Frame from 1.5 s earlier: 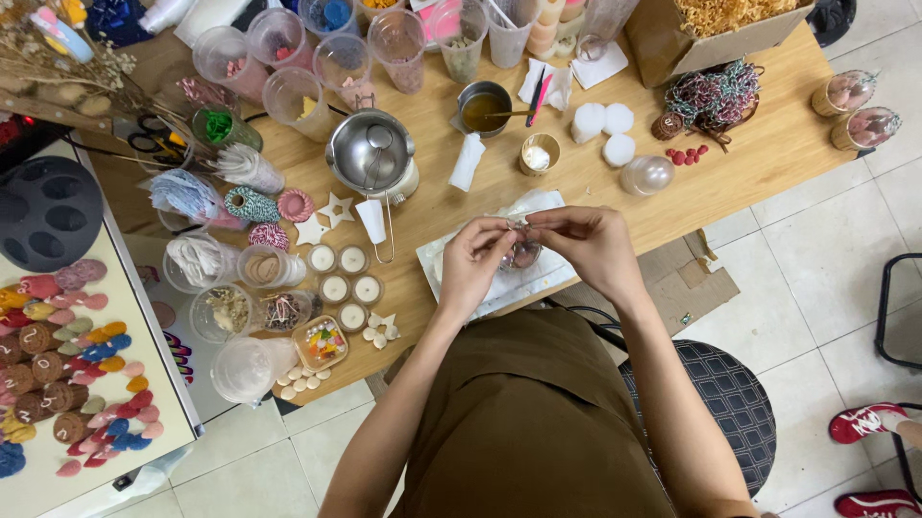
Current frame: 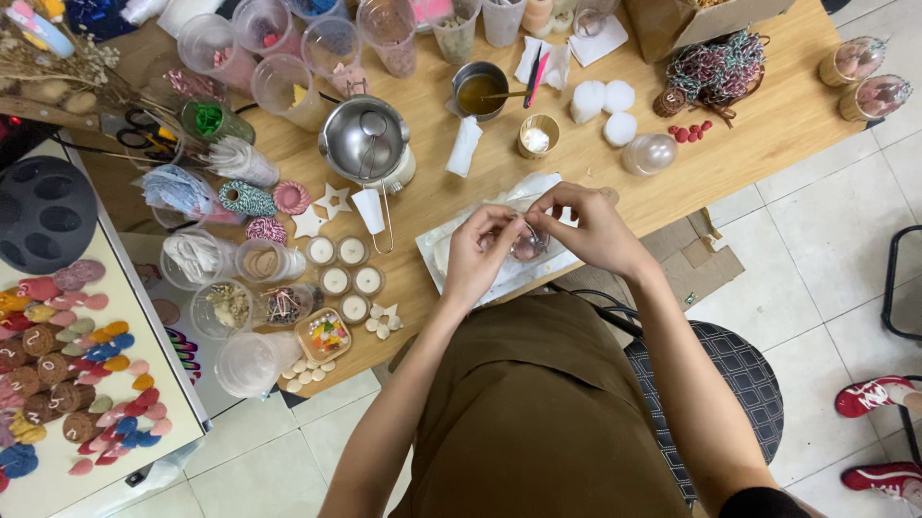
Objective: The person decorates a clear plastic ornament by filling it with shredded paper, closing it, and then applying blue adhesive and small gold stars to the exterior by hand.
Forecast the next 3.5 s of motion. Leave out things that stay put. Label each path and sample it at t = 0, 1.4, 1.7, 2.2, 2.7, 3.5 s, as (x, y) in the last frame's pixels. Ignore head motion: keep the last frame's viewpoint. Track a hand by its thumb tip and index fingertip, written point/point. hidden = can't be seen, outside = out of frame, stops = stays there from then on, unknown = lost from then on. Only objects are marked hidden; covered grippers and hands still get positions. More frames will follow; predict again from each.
left hand: (519, 224)/(520, 219) (524, 235)/(524, 227) (526, 239)/(525, 230) (523, 245)/(522, 235) (514, 257)/(513, 254) (516, 286)/(498, 224)
right hand: (532, 218)/(531, 217) (544, 225)/(533, 212) (553, 210)/(537, 216) (543, 222)/(542, 221) (553, 215)/(553, 212) (523, 287)/(540, 199)

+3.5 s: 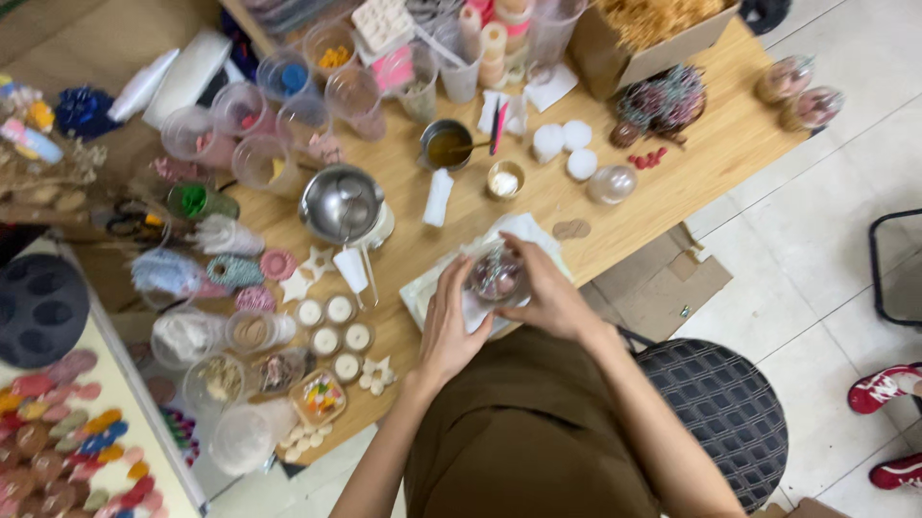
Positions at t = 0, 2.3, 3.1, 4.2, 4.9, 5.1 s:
clear domed ornament with gold base: (498, 275) (751, 121) stops
green and white twine bow: (498, 266) (759, 115) stops
small gold cup: (504, 180) (504, 180) (504, 180) (491, 168) (483, 161) (477, 232)
right hand: (498, 316)/(502, 231) (719, 162)/(787, 161) (533, 187)/(545, 142) (490, 186)/(491, 166) (491, 186)/(491, 175) (493, 255)/(490, 239)

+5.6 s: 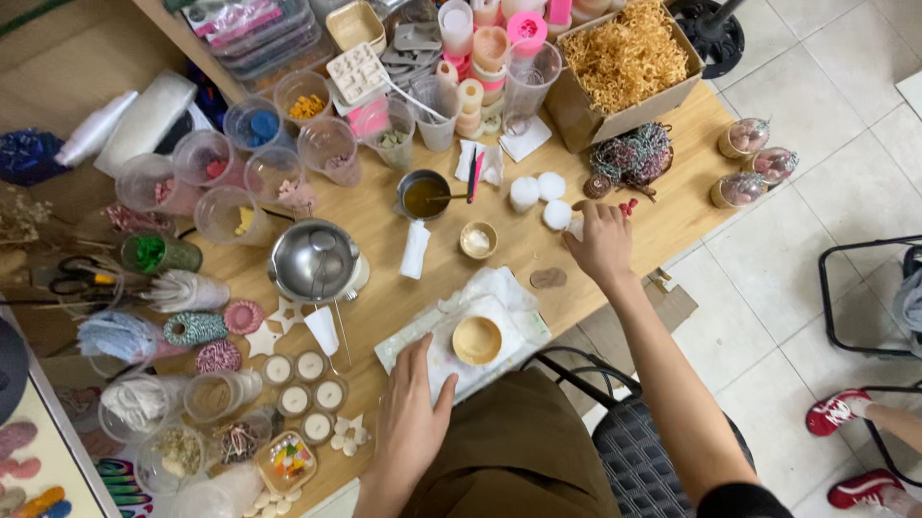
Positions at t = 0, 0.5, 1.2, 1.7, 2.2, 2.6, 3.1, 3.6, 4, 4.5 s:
small gold cup: (477, 340) (477, 340) (476, 348) (480, 345) (471, 345) (474, 343) (453, 386) hidden hidden hidden
white foam disc: (558, 214) (550, 219) (473, 353) (475, 348) (469, 347) (477, 341) (478, 368) stops
clump of tan shredded paper: hidden hidden hidden hidden hidden hidden hidden (633, 81) (678, 44) (647, 67)
left hand: (453, 377)/(426, 336) (445, 357)/(429, 320) (480, 380)/(456, 328) (481, 384)/(474, 346) (473, 379)/(468, 339) (477, 376)/(473, 337) (444, 372)/(431, 358) (576, 230)/(560, 187) (665, 106)/(643, 22) (615, 96)/(617, 68)
right hand: (564, 235)/(576, 212) (543, 230)/(561, 191) (478, 374)/(483, 335) (490, 381)/(487, 348) (489, 395)/(478, 343) (495, 387)/(479, 343) (636, 127)/(673, 68) (627, 87)/(635, 73) (698, 36)/(684, 20) (645, 67)/(649, 30)

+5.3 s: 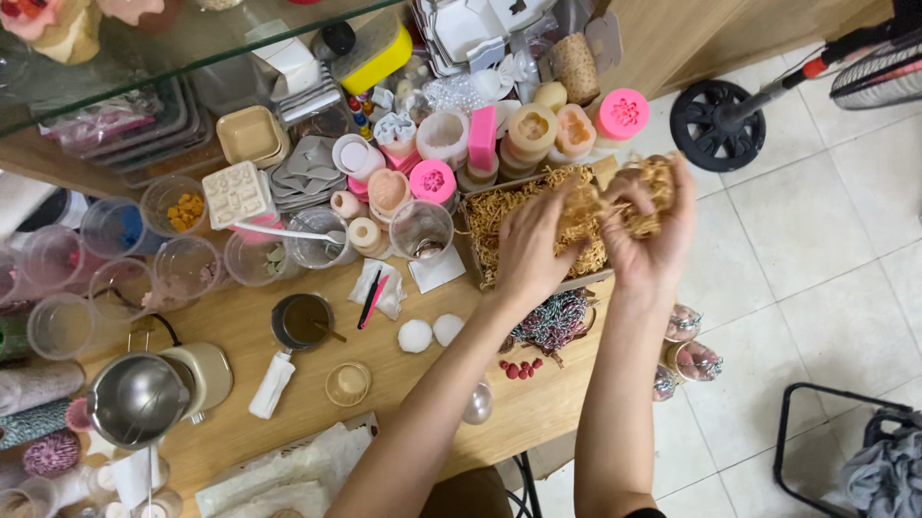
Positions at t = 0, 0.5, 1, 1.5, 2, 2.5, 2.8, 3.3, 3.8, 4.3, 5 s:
clump of tan shredded paper: (638, 199) (892, 236) (633, 274) (348, 516) outside hidden hidden hidden outside outside (265, 483)
left hand: (573, 241)/(562, 187) (495, 258)/(522, 220) (530, 277)/(586, 292) (321, 482)/(364, 454) outside outside outside outside outside/(301, 517) outside/(286, 506) (249, 498)/(271, 460)
right hand: (686, 161)/(664, 167) outside (705, 259)/(682, 238) outside/(352, 461) outside outside outside outside outside outside outside

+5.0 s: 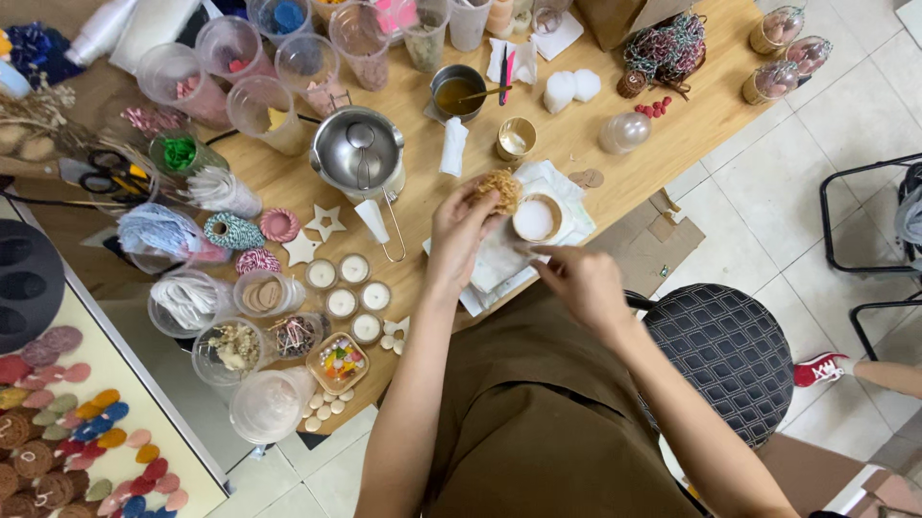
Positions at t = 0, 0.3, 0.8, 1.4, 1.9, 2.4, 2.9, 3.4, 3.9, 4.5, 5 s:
clump of tan shredded paper: (498, 190) (483, 191) (503, 200) (543, 200) (544, 195) (553, 201) (558, 202) (539, 209) stops
left hand: (494, 195)/(493, 178) (479, 203)/(467, 180) (502, 204)/(492, 184) (539, 206)/(530, 183) (539, 206)/(531, 186) (549, 208)/(539, 185) (500, 215)/(500, 191) (512, 223)/(512, 212) (541, 249)/(537, 223) (537, 251)/(528, 223) (534, 254)/(527, 228)
right hand: (542, 260)/(540, 244) (523, 255)/(527, 248) (552, 215)/(557, 203) (563, 202)/(558, 197) (561, 201)/(563, 182) (564, 205)/(569, 181) (568, 202)/(575, 183) (554, 205)/(564, 184) (557, 217)/(557, 201) (562, 210)/(557, 191) (553, 220)/(554, 204)

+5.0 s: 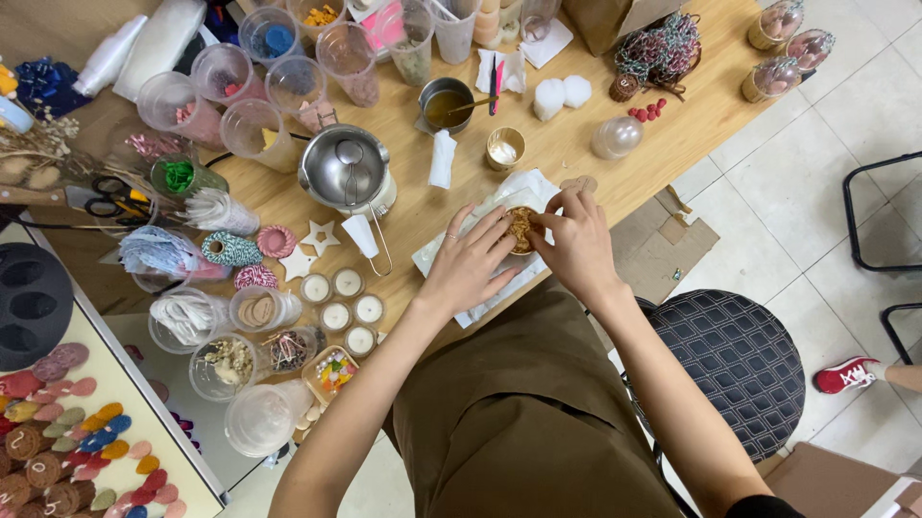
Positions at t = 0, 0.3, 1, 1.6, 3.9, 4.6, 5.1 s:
small gold cup: (521, 230) (522, 234) (519, 232) (515, 231) (457, 279) stops
clump of tan shredded paper: (520, 227) (522, 232) (522, 232) (512, 228) (459, 276) stops
small blue wax piece: hidden hidden hidden hidden outside (68, 481) (36, 494)
right hand: (534, 234)/(534, 218) (549, 233)/(544, 208) (545, 233)/(545, 204) (530, 236)/(527, 221) (141, 485)/(124, 480) (124, 441)/(109, 434) (98, 439)/(97, 428)

